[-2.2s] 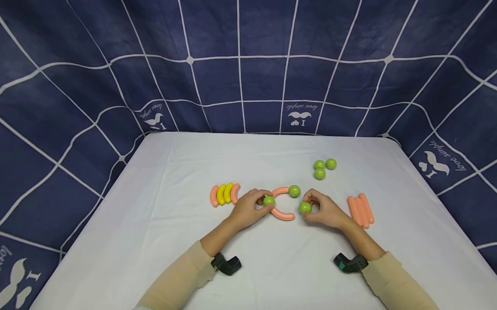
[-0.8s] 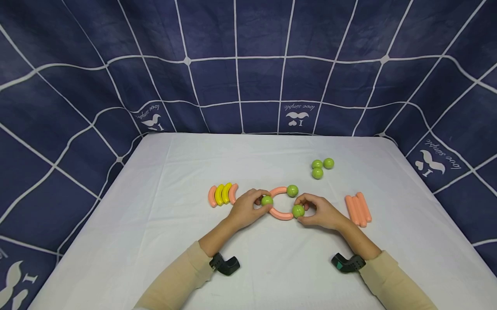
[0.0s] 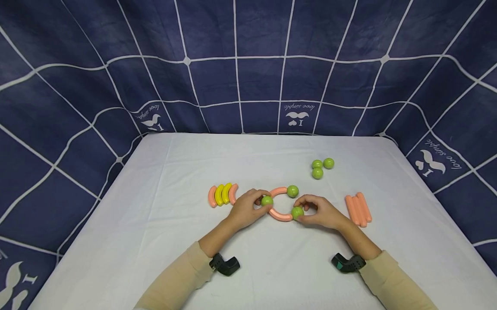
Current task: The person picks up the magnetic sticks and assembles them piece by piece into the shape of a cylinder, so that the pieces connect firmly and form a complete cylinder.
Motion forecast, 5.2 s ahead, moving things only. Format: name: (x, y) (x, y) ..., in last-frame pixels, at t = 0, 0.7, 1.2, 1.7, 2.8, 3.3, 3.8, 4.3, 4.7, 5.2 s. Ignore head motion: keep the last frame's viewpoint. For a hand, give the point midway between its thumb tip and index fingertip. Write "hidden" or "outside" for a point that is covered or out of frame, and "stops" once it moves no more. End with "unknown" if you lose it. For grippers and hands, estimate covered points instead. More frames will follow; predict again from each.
green magnetic ball: (297, 213) (296, 216) (299, 216) (288, 229) (278, 234) (274, 227) (266, 208) (270, 197) stops
green magnetic ball: (267, 201) (267, 201) (268, 202) (270, 202) (280, 201) (286, 199) (294, 200) (298, 205) (297, 209) (297, 210)
green magnetic ball: (293, 191) (293, 192) (294, 192) (301, 207) (306, 225) (303, 228) (286, 229) (274, 223) (267, 220) (266, 219)
curved pink magnetic stick: (278, 190) (278, 191) (279, 191) (286, 199) (299, 211) (301, 212) (298, 218) (291, 222) (285, 224) (284, 224)
curved pink magnetic stick: (280, 217) (279, 217) (281, 218) (275, 224) hidden (276, 205) (280, 198) (285, 196) stops
left hand: (269, 204) (269, 203) (268, 204) (269, 204) (282, 223) (277, 234) (268, 212) (270, 198) (272, 195) (257, 191)
right hand: (295, 215) (296, 213) (298, 206) (304, 195) (274, 207) (280, 204) (291, 203) (296, 208) (295, 213) (294, 214)

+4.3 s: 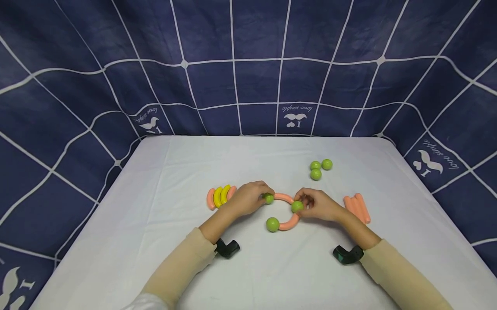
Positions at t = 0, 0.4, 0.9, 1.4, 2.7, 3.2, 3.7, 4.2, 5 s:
curved pink magnetic stick: (231, 192) (231, 192) (232, 195) (232, 197) (240, 194) (251, 199) (258, 199) stops
left hand: (269, 200) (270, 196) (256, 193) (230, 190) (237, 197) (247, 204) (256, 205) (258, 204) (260, 198)

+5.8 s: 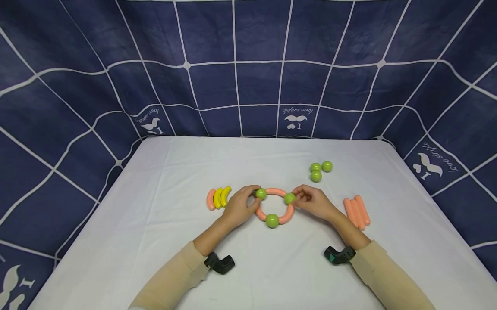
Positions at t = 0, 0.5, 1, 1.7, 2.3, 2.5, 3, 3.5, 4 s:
right hand: (291, 200) (290, 197) (292, 198) (323, 200) (353, 197) (363, 198) (364, 203) (365, 206) (367, 209)

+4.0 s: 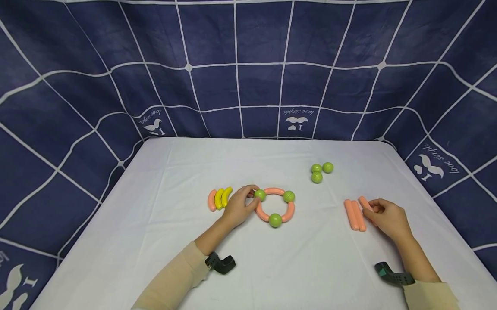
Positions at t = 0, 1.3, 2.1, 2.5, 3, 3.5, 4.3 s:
straight pink magnetic stick: (368, 208) (329, 207) (299, 209) (288, 209) (278, 208) stops
left hand: (257, 196) (257, 196) (256, 196) (256, 196) (256, 196) (256, 196) (266, 203)
right hand: (368, 211) (326, 206) (298, 211) (286, 210) (277, 212) (276, 212) (289, 201)

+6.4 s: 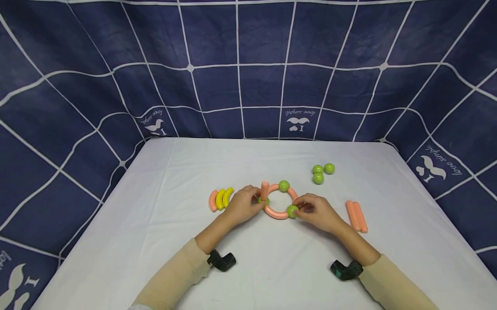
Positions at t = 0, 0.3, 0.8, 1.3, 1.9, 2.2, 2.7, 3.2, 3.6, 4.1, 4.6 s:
green magnetic ball: (283, 186) (287, 188) (292, 194) (293, 199) stops
green magnetic ball: (293, 211) (288, 215) (280, 218) (273, 219) stops
curved pink magnetic stick: (276, 214) (272, 213) (266, 211) (262, 211) stops
curved pink magnetic stick: (294, 195) (294, 196) (291, 204) (288, 211) (289, 215) stops
straight pink magnetic stick: (264, 191) (263, 188) (263, 183) stops
left hand: (263, 202) (261, 197) (261, 193) stops
right hand: (292, 211) (288, 216) (283, 221) (277, 221) (299, 216) (315, 214) (341, 211) (360, 209) (364, 212) stops

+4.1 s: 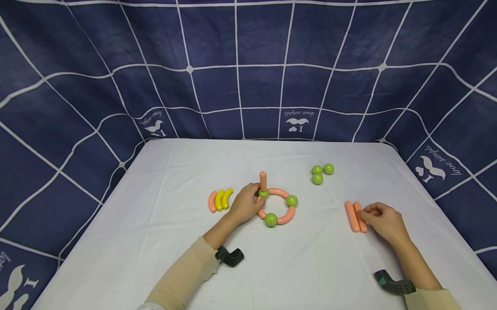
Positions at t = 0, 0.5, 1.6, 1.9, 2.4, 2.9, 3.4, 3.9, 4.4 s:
straight pink magnetic stick: (361, 217) (365, 217) (329, 204) (319, 202) (304, 202) (283, 206) (274, 209) stops
right hand: (364, 214) (364, 215) (325, 200) (315, 199) (300, 200) (281, 205) (272, 211) (271, 212) (286, 209)

